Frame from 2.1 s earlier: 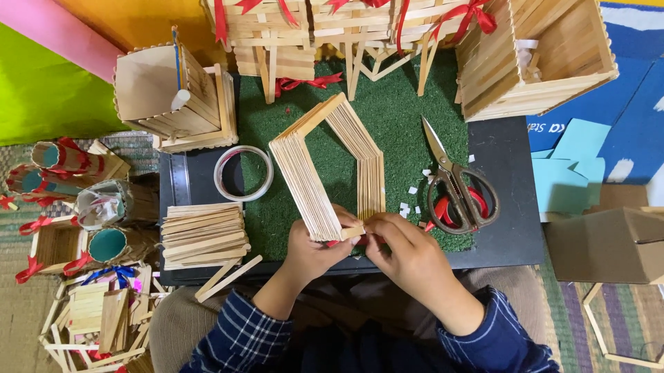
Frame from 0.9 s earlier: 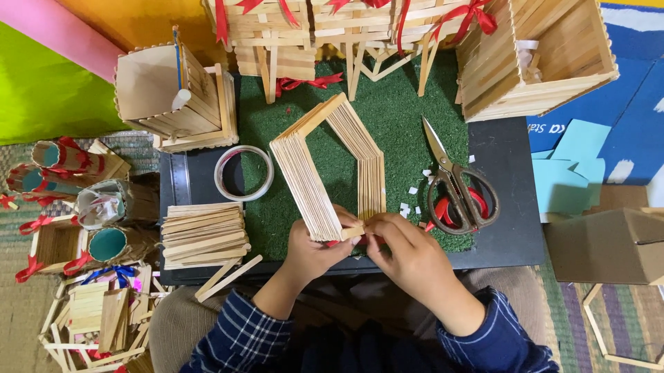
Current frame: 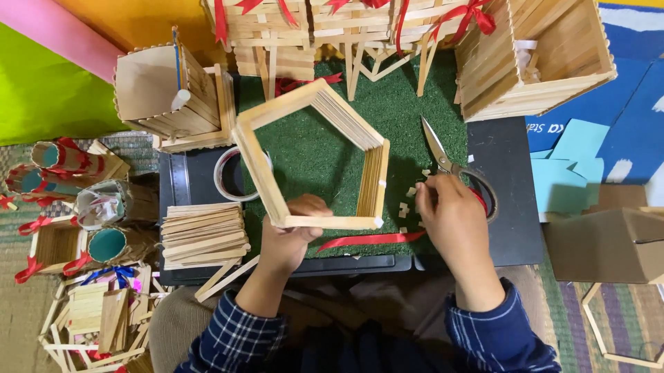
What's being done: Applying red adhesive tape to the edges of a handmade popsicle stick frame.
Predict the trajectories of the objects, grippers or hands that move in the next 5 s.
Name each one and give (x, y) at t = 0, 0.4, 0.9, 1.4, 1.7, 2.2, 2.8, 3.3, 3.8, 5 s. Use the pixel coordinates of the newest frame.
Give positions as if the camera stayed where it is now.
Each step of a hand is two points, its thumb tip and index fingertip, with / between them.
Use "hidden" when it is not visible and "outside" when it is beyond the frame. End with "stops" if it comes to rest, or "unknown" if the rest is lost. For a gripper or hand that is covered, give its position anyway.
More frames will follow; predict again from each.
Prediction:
pentagon popsicle stick frame: (314, 157) (324, 158) (346, 152) (311, 148) (316, 159) (315, 161) (308, 161) (292, 160) stops
left hand: (324, 228)/(320, 212) (321, 234)/(318, 220) (356, 246)/(352, 191) (345, 224)/(326, 211) (341, 222)/(337, 205) (319, 214)/(312, 202) (335, 230)/(324, 215) (359, 235)/(345, 214) (354, 232)/(343, 213) (353, 231)/(339, 213)
right hand: (423, 185)/(428, 192) (408, 195)/(409, 161) (382, 214)/(433, 170) (387, 218)/(381, 206) (368, 224)/(361, 219) (352, 228)/(340, 219) (371, 231)/(360, 221) (363, 227)/(358, 226) stops

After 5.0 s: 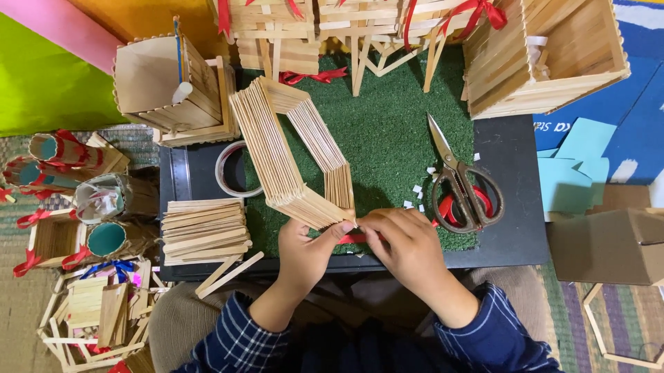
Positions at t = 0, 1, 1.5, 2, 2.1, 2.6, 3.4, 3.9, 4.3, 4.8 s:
pentagon popsicle stick frame: (295, 155) (296, 156) (300, 156) (311, 151) (314, 147) (332, 152) (344, 158) (348, 164) (346, 166) (341, 167)
left hand: (356, 228)/(342, 210) (357, 227)/(341, 209) (360, 229)/(345, 211) (352, 233)/(342, 212) (334, 227)/(325, 211) (311, 220)/(311, 202) (346, 235)/(339, 217) (364, 236)/(353, 219) (361, 238)/(353, 224) (354, 233)/(345, 218)
right hand: (366, 222)/(363, 226) (364, 222)/(365, 224) (363, 221)/(365, 224) (405, 203)/(401, 204) (424, 190)/(426, 191) (452, 175)/(447, 162) (399, 198)/(431, 162) (364, 224)/(365, 217) (363, 227)/(364, 220) (376, 226)/(370, 219)

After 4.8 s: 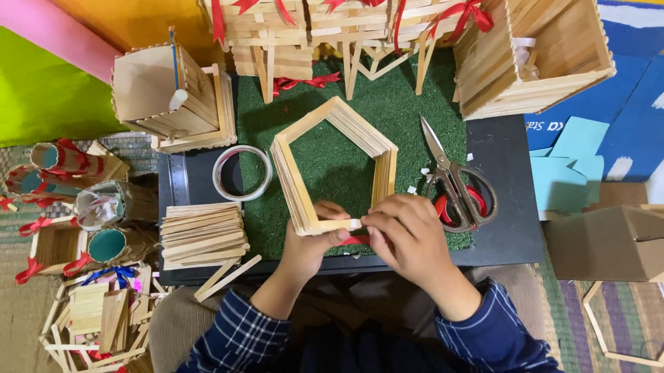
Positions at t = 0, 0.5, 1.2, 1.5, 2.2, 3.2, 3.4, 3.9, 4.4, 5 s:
pentagon popsicle stick frame: (334, 169) (324, 182) (317, 179) (320, 175) (348, 165) (374, 153) (363, 165) (344, 176) (358, 173) (357, 170)
left hand: (349, 233)/(341, 219) (365, 238)/(355, 224) (369, 234)/(361, 228) (368, 236)/(360, 227) (367, 251)/(355, 236) (353, 243)/(345, 196) (290, 197)/(287, 177) (296, 197)/(269, 167) (278, 177)/(288, 168) (291, 193)/(292, 172)
right hand: (369, 226)/(363, 219) (373, 232)/(367, 229) (372, 229)/(375, 229) (374, 230)/(374, 233) (407, 203)/(405, 212) (422, 184)/(464, 138) (414, 188)/(456, 136) (384, 199)/(408, 152) (403, 196)/(429, 140) (450, 181)/(446, 135)

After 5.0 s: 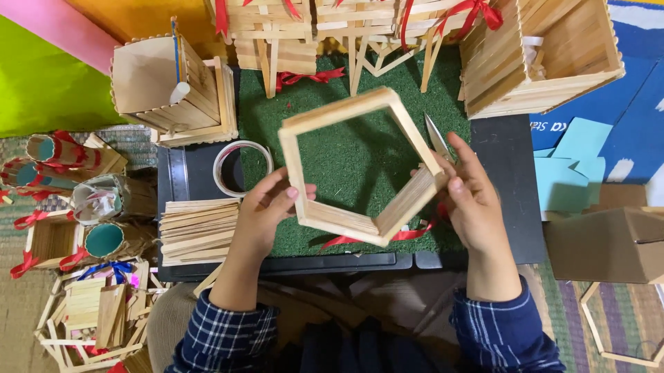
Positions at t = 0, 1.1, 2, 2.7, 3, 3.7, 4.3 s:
pentagon popsicle stick frame: (361, 166) (357, 162) (345, 169) stops
red ribbon strip: (394, 236) (394, 236) (394, 236) (386, 230) (372, 235) (349, 213) (334, 219)
left hand: (294, 188)/(295, 167) (313, 200)/(279, 152) (308, 200)/(274, 163) (294, 200)/(276, 166) (348, 250)/(359, 225) (326, 220)/(335, 215) (315, 221)/(322, 217)
right hand: (456, 179)/(452, 133) (417, 185)/(443, 133) (431, 176)/(432, 151) (331, 249)/(326, 246) (361, 233)/(361, 206) (389, 216)/(383, 214) (368, 219)/(364, 216)

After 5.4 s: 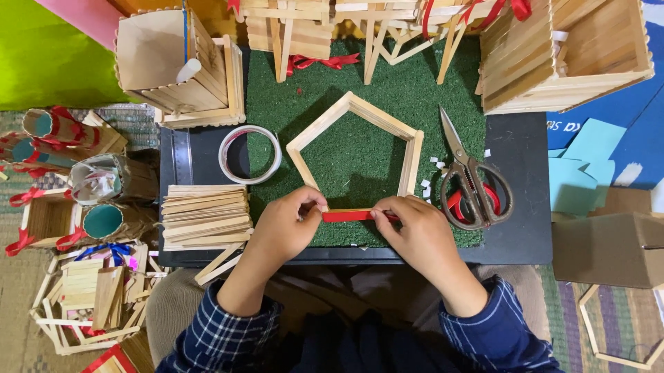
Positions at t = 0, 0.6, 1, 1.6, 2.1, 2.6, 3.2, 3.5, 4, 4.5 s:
red ribbon strip: (353, 216) (352, 216) (352, 215) (352, 216) (355, 216) (363, 218) (373, 215) stops
left hand: (320, 213)/(326, 208) (318, 209)/(323, 207) (323, 211)/(321, 206) (319, 208)/(322, 207) (330, 217)/(321, 207) stops
right hand: (379, 214)/(377, 213) (379, 214)/(378, 213) (379, 214)/(378, 212) (379, 213)/(377, 212) (379, 215)/(379, 214) (394, 224)/(387, 215) (422, 227)/(417, 213) (427, 221)/(423, 217) (422, 220)/(424, 223) (420, 218)/(423, 222)

